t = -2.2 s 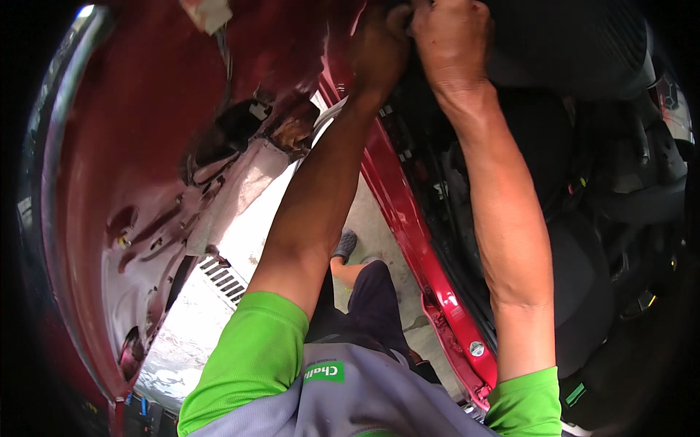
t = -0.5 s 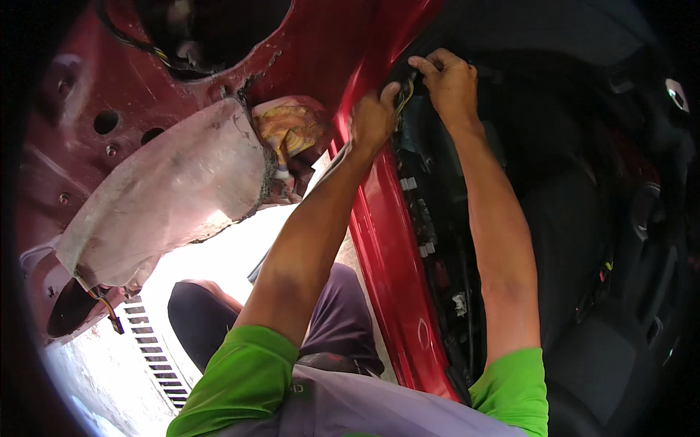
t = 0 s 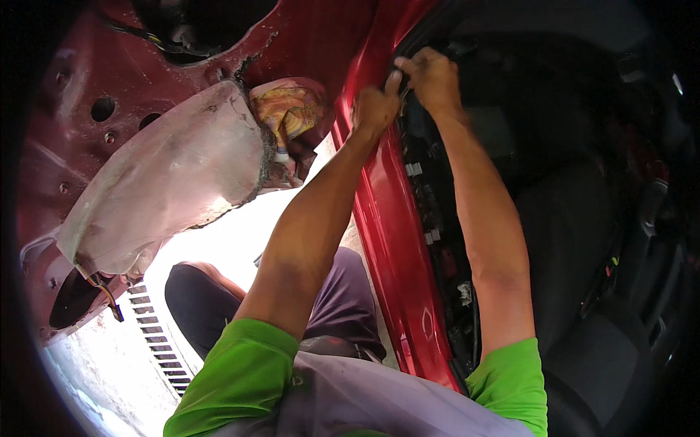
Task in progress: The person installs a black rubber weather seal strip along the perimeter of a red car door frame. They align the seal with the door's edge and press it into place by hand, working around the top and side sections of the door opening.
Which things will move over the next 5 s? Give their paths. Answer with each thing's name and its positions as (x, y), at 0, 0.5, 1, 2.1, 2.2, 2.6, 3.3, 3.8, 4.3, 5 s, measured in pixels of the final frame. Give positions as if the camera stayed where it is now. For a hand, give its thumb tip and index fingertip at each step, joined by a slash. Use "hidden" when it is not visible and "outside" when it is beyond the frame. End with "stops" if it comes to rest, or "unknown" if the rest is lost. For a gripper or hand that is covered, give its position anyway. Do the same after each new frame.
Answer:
black rubber weather seal strip: (398, 72) (383, 165) (383, 202) (402, 251) (406, 246) (407, 245) (404, 251) (411, 256) (376, 211) (376, 215)
left hand: (394, 81)/(382, 100) (396, 101)/(395, 127) (403, 131)/(399, 163) (411, 180)/(418, 192) (411, 176)/(415, 192) (412, 181)/(408, 202) (411, 183)/(399, 203) (415, 189)/(403, 198) (366, 180)/(360, 177) (391, 165)/(400, 147)
right hand: (399, 60)/(415, 67) (392, 79)/(406, 84) (387, 106)/(404, 108) (415, 336)/(425, 326) (434, 335)/(444, 329) (440, 333)/(448, 333) (430, 340)/(441, 341) (432, 336)/(441, 337) (393, 338)/(422, 340) (417, 339)/(441, 352)

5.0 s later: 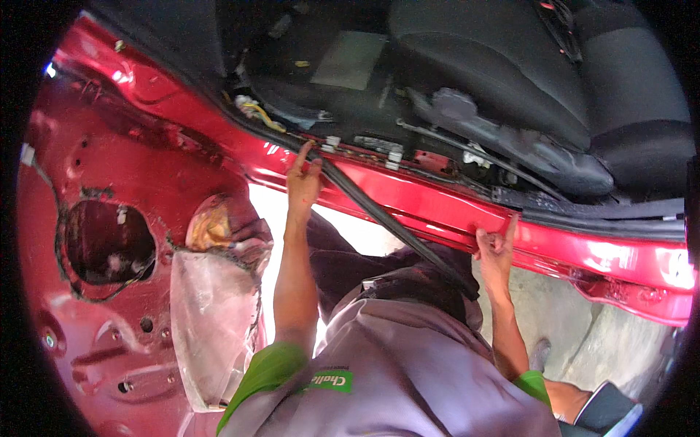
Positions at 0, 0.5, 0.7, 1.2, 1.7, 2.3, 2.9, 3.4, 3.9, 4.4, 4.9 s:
black rubber weather seal strip: (355, 194) (362, 206) (363, 206) (372, 204) (400, 179) (374, 172) (379, 172) (390, 173) (428, 181) (407, 170) (415, 177)
left hand: (320, 161)/(311, 144) (313, 161)/(305, 145) (314, 159)/(305, 144) (314, 160)/(304, 142) (332, 161)/(312, 144) (324, 158)/(308, 154) (329, 154)/(338, 159) (358, 157)/(346, 169) (433, 139)/(406, 99) (464, 176)/(464, 153) (496, 224)/(506, 203)
right hand: (482, 230)/(517, 216) (474, 230)/(513, 217) (471, 233)/(494, 220) (457, 269)/(469, 265) (501, 209)/(519, 205) (508, 217)/(518, 217) (510, 210)/(525, 210) (505, 213)/(520, 212) (500, 212)/(521, 211) (510, 235)/(519, 231) (516, 226)/(511, 238)

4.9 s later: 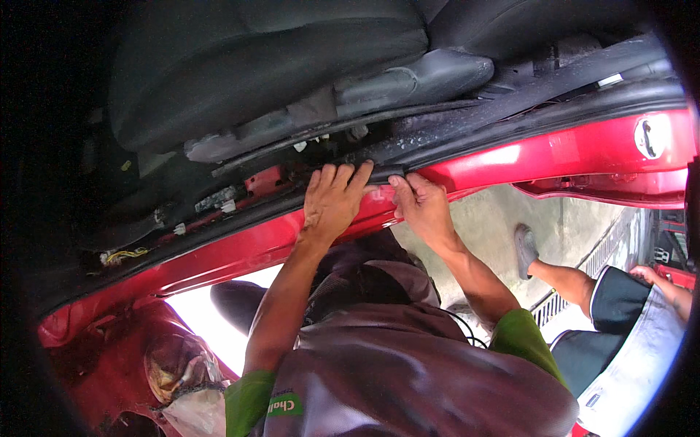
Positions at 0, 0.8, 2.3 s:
black rubber weather seal strip: (254, 215) (176, 255) (234, 211)
left hand: (370, 191)/(366, 163) (76, 287)/(80, 313) (159, 220)/(139, 237)
right hand: (391, 181)/(396, 195) (234, 234)/(223, 212) (527, 32)/(521, 35)

